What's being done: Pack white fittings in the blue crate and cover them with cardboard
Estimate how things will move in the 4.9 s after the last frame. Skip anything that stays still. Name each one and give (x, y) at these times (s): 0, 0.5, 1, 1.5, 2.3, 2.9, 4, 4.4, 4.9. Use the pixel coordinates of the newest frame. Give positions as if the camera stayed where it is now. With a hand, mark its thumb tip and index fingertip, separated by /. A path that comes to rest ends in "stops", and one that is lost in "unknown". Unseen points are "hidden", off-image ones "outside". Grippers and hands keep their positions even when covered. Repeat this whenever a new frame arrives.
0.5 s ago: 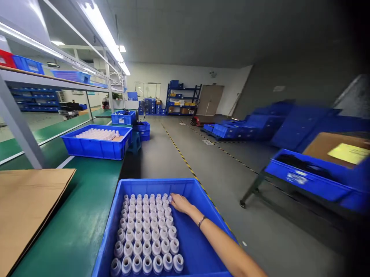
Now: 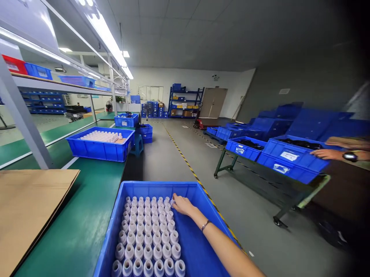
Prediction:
right hand: (172, 204)/(173, 199) (146, 224)/(143, 226) (128, 263)/(118, 261) (129, 261)/(117, 263) (129, 241)/(121, 237) (130, 219)/(126, 213) (137, 214)/(137, 204) (142, 214)/(142, 203) (151, 213)/(150, 204)

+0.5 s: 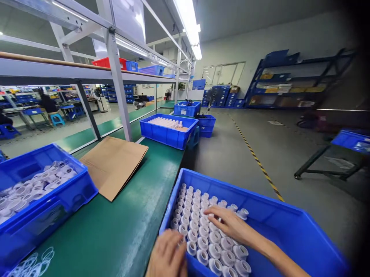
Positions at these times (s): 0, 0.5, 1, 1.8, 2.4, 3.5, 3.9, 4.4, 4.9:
right hand: (208, 216)/(202, 215) (186, 237)/(176, 229) (187, 236)/(175, 230) (187, 220)/(178, 212) (187, 202)/(182, 195) (193, 201)/(194, 192) (199, 204)/(200, 194) (211, 209)/(209, 199) (222, 207)/(222, 199)

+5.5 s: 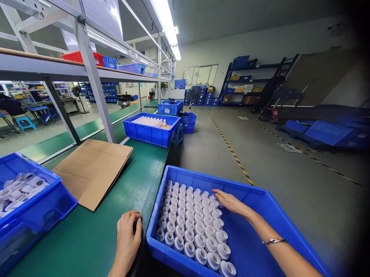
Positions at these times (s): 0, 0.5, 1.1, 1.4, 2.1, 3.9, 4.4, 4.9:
brown cardboard sheet: (94, 169) (94, 169) (94, 169) (94, 169) (94, 169) hidden hidden (106, 248)

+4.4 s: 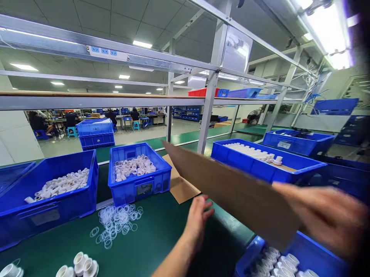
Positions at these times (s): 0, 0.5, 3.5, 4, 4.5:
brown cardboard sheet: hidden (236, 228) outside outside outside
left hand: (200, 200)/(209, 202) (196, 205)/(197, 202) outside outside outside

